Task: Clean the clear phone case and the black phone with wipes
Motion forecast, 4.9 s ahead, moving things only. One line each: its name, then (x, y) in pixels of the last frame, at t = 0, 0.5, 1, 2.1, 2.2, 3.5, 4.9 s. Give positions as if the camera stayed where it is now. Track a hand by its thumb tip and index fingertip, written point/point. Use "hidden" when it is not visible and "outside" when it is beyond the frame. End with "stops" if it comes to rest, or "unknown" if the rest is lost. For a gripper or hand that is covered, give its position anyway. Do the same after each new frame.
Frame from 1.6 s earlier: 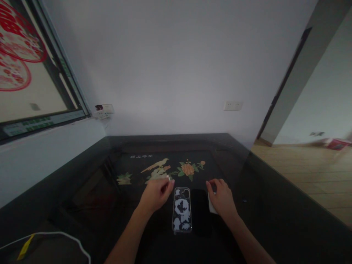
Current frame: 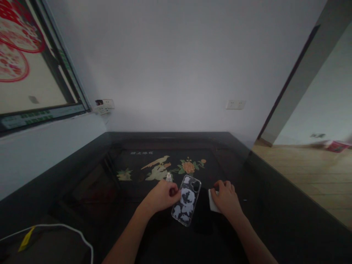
clear phone case with floral pattern: (186, 200) (190, 193) (194, 202) (191, 201) (192, 200) (190, 198) (187, 193)
white wipe: (215, 201) (218, 200) (225, 173) hidden hidden hidden (213, 182)
left hand: (181, 192)/(176, 199) (186, 185)/(181, 191) (191, 190)/(191, 192) (190, 188)/(190, 191) (190, 189)/(190, 191) (189, 187)/(189, 189) (190, 195)/(194, 194)
right hand: (214, 188)/(215, 188) (213, 197)/(216, 193) (221, 174)/(222, 175) (210, 181)/(213, 183) (206, 184)/(207, 183) (207, 182)/(209, 182) (210, 180)/(213, 180)

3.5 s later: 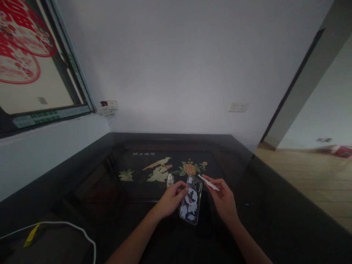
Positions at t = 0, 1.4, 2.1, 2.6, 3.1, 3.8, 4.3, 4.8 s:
white wipe: (209, 183) (212, 182) (199, 194) (192, 225) (213, 180) (195, 239) (215, 179) (196, 201)
left hand: (190, 189)/(190, 191) (191, 197)/(195, 196) (184, 182)/(200, 201) (183, 181)/(196, 192) (189, 188)/(197, 194) (187, 185)/(195, 191) (189, 187)/(197, 196) unknown
right hand: (208, 185)/(210, 184) (211, 182)/(214, 183) (199, 200)/(197, 199) (192, 222)/(191, 216) (212, 182)/(211, 178) (196, 238)/(192, 232) (212, 181)/(213, 176) (195, 206)/(193, 201)

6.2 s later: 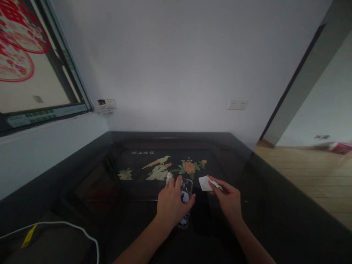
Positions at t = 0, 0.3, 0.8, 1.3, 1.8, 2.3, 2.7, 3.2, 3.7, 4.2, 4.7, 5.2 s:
clear phone case with floral pattern: (185, 201) (184, 205) (184, 205) (182, 206) (183, 207) (180, 221) stops
white wipe: (208, 183) (207, 184) (206, 186) (205, 185) (210, 181) (212, 181) (214, 180) (214, 181) (216, 182) (212, 186) (215, 177) (196, 195)
black phone: (202, 211) (202, 211) (202, 211) (202, 211) (202, 211) (207, 207) (206, 203) (207, 202) (205, 204) (193, 205) stops
left hand: (191, 194)/(182, 177) (189, 198)/(179, 183) (188, 197)/(179, 184) (188, 195)/(178, 185) (189, 191)/(182, 187) (207, 200)/(198, 194) (212, 202)/(193, 191) (212, 202)/(197, 192) (215, 196)/(199, 196) (202, 189)/(199, 192) (195, 183)/(198, 186) (191, 179)/(196, 183)
right hand: (210, 183)/(209, 177) (209, 183)/(208, 178) (208, 184)/(206, 179) (207, 184)/(205, 179) (211, 179)/(210, 177) (214, 179)/(212, 177) (216, 178)/(214, 177) (216, 178)/(214, 178) (216, 178)/(215, 177) (211, 182)/(209, 180) (216, 179)/(216, 178) (200, 199)/(193, 192)

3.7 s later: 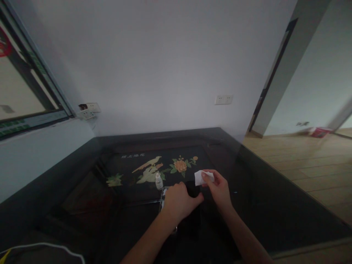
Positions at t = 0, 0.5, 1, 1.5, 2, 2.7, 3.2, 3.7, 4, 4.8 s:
white wipe: (203, 177) (199, 182) (202, 173) (183, 193) (186, 205) (184, 189) (183, 214) (188, 181) (181, 203) (196, 186)
black phone: (191, 201) (179, 204) (182, 201) (182, 202) (180, 195) (184, 204) (181, 195) (184, 204) (181, 194) (178, 197)
left hand: (203, 192)/(188, 193) (190, 187)/(188, 190) (182, 182)/(187, 183) (178, 178)/(185, 181) (173, 175)/(184, 179) (177, 176)/(195, 183) (171, 174)/(188, 180) (178, 178)/(194, 184) (172, 174)/(187, 178) unknown
right hand: (202, 174)/(203, 173) (197, 179)/(196, 177) (202, 175)/(203, 174) (188, 196)/(181, 190) (185, 198)/(184, 197) (187, 195)/(179, 187) (186, 208)/(180, 211) (192, 186)/(188, 178) (182, 207)/(179, 204) (196, 179)/(197, 185)

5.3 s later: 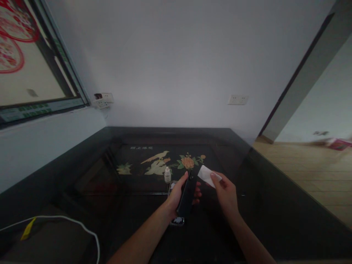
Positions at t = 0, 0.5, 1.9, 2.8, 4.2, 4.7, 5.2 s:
white wipe: (208, 176) (192, 184) (181, 207) (194, 178) (204, 205) (189, 202) (184, 225)
right hand: (211, 173)/(209, 173) (196, 192)/(190, 185) (186, 221)/(173, 209) (196, 189)/(188, 177) (211, 204)/(203, 199) (196, 223)/(187, 210) (195, 243)/(183, 230)

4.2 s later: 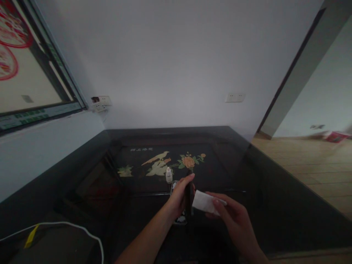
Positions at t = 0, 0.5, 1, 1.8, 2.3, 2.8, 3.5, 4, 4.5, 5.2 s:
white wipe: (206, 202) (192, 200) (188, 224) (192, 212) (186, 226) (197, 209) (187, 227) (205, 208) (216, 195) (219, 189)
left hand: (193, 174)/(193, 182) (193, 175)/(195, 177) (190, 173)/(192, 177) (190, 173)/(192, 180) (190, 173)/(193, 178) (192, 173)/(194, 177) (192, 173)/(191, 177) (195, 175)/(190, 181) (198, 179)/(192, 181) (200, 180)/(193, 180)
right hand: (213, 202)/(205, 197) (200, 221)/(190, 209) (199, 241)/(187, 228) (200, 232)/(189, 222) (195, 240)/(184, 234) (206, 228)/(196, 220) (195, 241)/(185, 235) (210, 218)/(203, 212) (218, 203)/(213, 196) (196, 192)/(195, 200)

